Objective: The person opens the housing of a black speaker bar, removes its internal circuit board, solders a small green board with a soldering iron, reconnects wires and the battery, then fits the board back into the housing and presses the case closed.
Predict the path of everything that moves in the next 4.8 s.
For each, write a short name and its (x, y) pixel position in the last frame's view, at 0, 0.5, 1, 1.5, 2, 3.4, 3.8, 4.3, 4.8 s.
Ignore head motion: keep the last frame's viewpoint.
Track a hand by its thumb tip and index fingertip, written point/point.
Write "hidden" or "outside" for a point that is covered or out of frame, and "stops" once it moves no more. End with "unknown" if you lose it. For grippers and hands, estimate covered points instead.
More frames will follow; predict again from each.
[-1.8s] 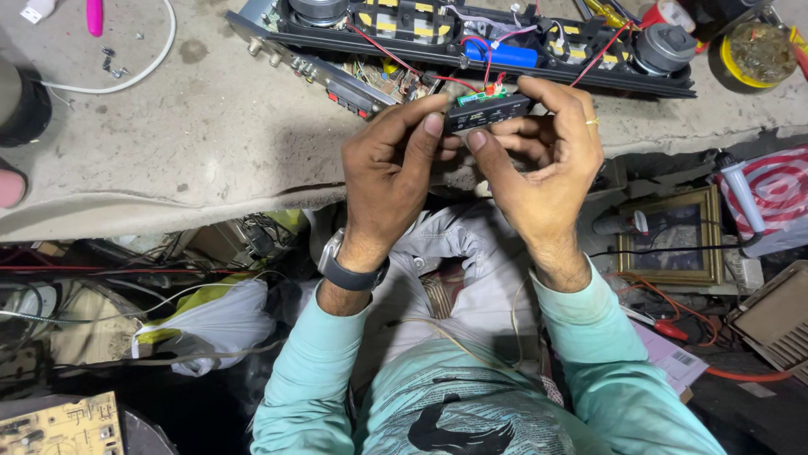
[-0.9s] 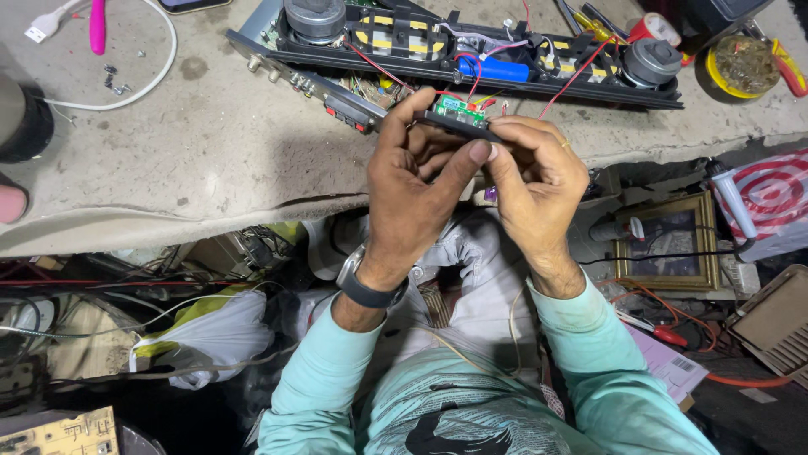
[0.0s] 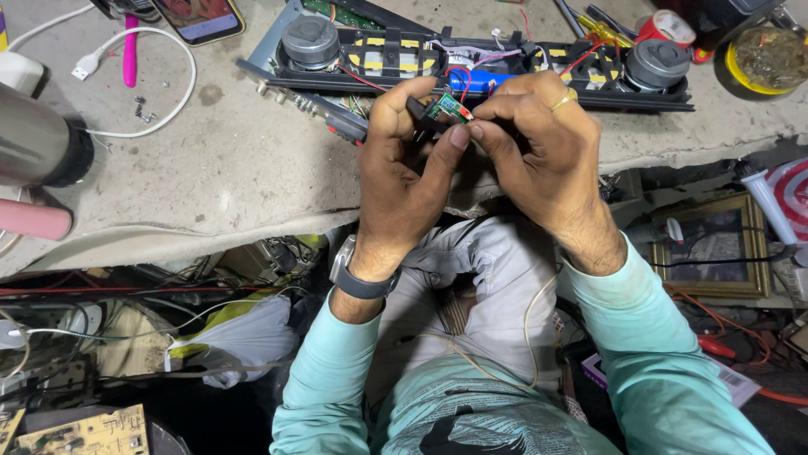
small green circuit board with black faceplate: (443, 114) (434, 121) (443, 110) (451, 107) (449, 110) (451, 125) (445, 129) (440, 129) (494, 147)
left hand: (463, 129)/(427, 81) (454, 122)/(420, 82) (463, 130)/(432, 80) (476, 133)/(439, 74) (474, 127)/(440, 76) (469, 135)/(443, 101) (461, 137)/(436, 101) (462, 158)/(422, 91) (483, 188)/(482, 141)
right hand: (470, 123)/(489, 115) (468, 135)/(481, 111) (477, 130)/(485, 121) (486, 123)/(494, 119) (486, 123)/(494, 124) (480, 143)/(489, 140) (478, 152)/(487, 148) (482, 155)/(484, 149) (509, 180)/(518, 145)

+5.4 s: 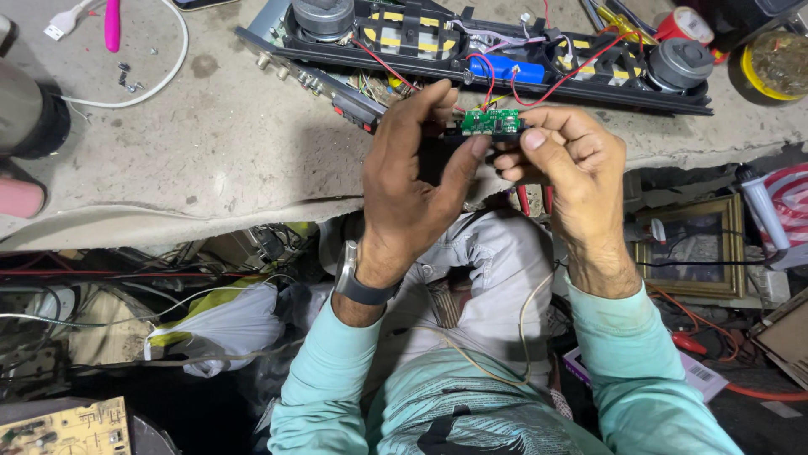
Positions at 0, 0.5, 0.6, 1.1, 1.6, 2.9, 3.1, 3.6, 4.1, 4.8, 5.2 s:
small green circuit board with black faceplate: (489, 125) (499, 124) (501, 125) (508, 120) (508, 120) (511, 120) (511, 120) (509, 121) (510, 121) stops
soldering iron with grey handle: (763, 206) (763, 206) (763, 206) (760, 193) outside (666, 211) (666, 211) (640, 229) (566, 257) (634, 252) (678, 241)
left hand: (482, 140)/(441, 77) (493, 136)/(481, 103) (494, 136)/(488, 92) (510, 140)/(508, 103) (506, 146)/(507, 95) (511, 152)/(511, 89) (513, 152)/(511, 91) (509, 150)/(510, 93) (507, 150)/(511, 94) (511, 140)/(516, 76) (514, 137)/(491, 51)
right hand: (536, 131)/(521, 120) (589, 170)/(581, 152) (659, 195)/(637, 185) (798, 191)/(766, 183) outside/(802, 288) (673, 202)/(680, 213) (673, 199)/(678, 211) (624, 220)/(659, 237) (588, 238)/(562, 247) (628, 247)/(663, 254) (674, 235)/(684, 249)

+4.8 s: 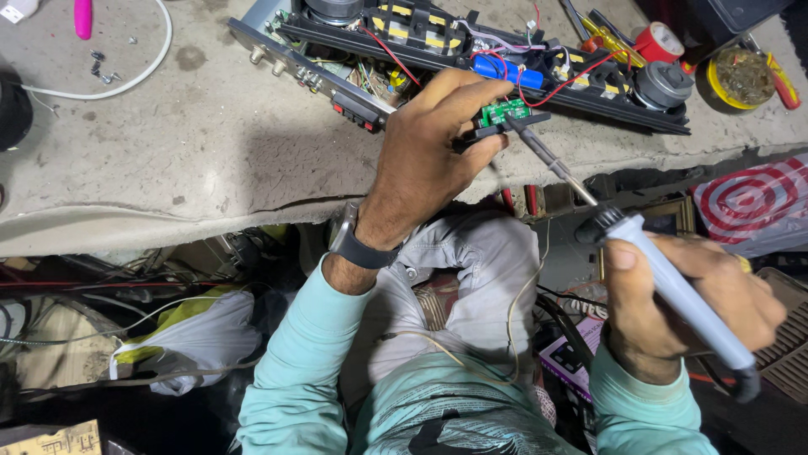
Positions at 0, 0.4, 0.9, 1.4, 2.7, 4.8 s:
small green circuit board with black faceplate: (506, 116) (507, 115) (506, 120) (507, 120) (447, 161) hidden
soldering iron with grey handle: (638, 244) (673, 232) (644, 218) (638, 219) (767, 246) (714, 210)
left hand: (504, 140)/(512, 76) (507, 136)/(486, 52) (497, 144)/(471, 48) (500, 147)/(473, 53) (416, 174)/(382, 91) (312, 52)/(272, 4)
right hand: (619, 242)/(649, 248) (661, 230)/(667, 243) (629, 219)/(645, 232) (624, 207)/(639, 225) (794, 231)/(772, 235) outside

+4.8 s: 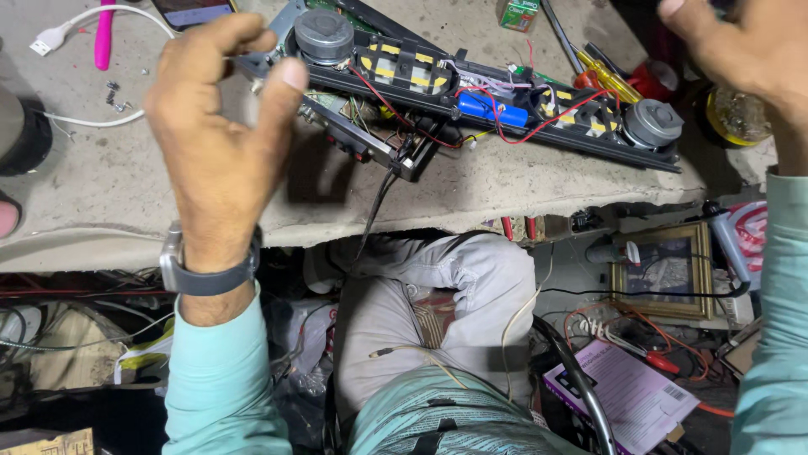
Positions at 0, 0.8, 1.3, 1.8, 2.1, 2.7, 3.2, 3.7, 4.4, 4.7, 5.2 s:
blue cylindrical battery: (492, 110) (492, 110) (492, 110) (486, 110) (491, 82) (146, 159) (141, 161) stops
black speaker bar housing with drivers: (485, 96) (485, 96) (485, 96) (492, 94) (487, 103) (465, 95) (474, 96) (474, 96) (469, 92) (469, 96) (472, 111)
left hand: (317, 80)/(281, 37) (522, 37)/(506, 19) (460, 96)/(461, 81) (468, 68)/(459, 63) (485, 29)/(476, 27) (81, 86)/(77, 96) (125, 127)/(118, 81) (373, 94)/(370, 81) (372, 110)/(374, 96) (386, 123)/(386, 97) (373, 142)/(383, 120)
right hand: (668, 11)/(682, 7) (538, 91)/(555, 79) (537, 83)/(550, 80) (492, 140)/(514, 104) (487, 109)/(512, 89) (535, 126)/(560, 98) (508, 158)/(524, 148) (526, 132)/(518, 121) (489, 125)/(497, 101) (497, 116)/(499, 93) (477, 145)/(483, 116)

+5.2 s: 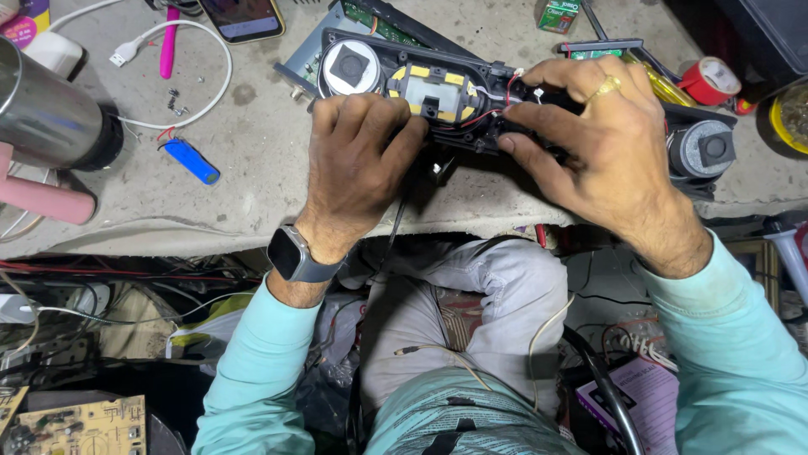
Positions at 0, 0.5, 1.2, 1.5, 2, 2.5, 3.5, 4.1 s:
black speaker bar housing with drivers: (511, 111) (529, 115) (533, 115) (533, 115) (535, 112) (544, 117) (531, 127) (537, 124)
left hand: (410, 141)/(420, 120) (434, 148)/(429, 127) (356, 98)/(353, 86) (372, 116)/(368, 102) (519, 197)/(521, 179) (514, 149)/(523, 132) (511, 77)/(518, 69) (514, 105)/(509, 105)
right hand: (515, 145)/(522, 116) (532, 182)/(604, 85) (599, 192)/(700, 98) (628, 200)/(659, 177) (695, 162)/(698, 147) (662, 163)/(688, 134) (630, 179)/(653, 150) (690, 155)/(704, 126)

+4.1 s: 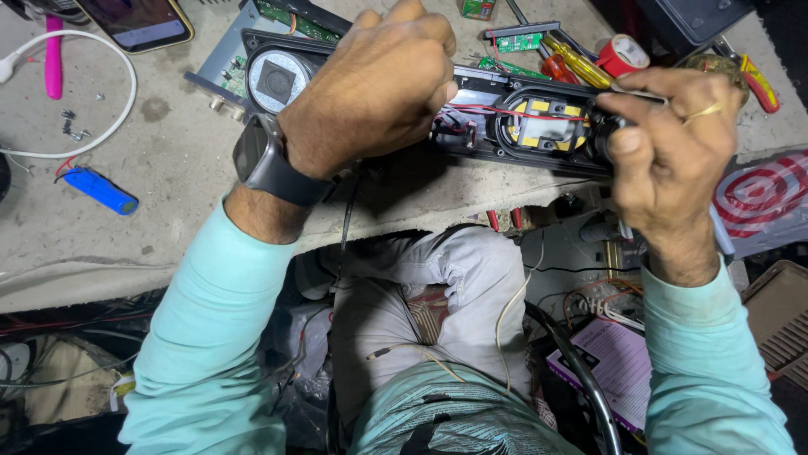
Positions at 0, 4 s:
black speaker back cover: (688, 21) (455, 70)
left hand: (439, 95)/(435, 95) (297, 108)/(244, 10)
right hand: (606, 126)/(614, 98) (610, 139)/(662, 69)

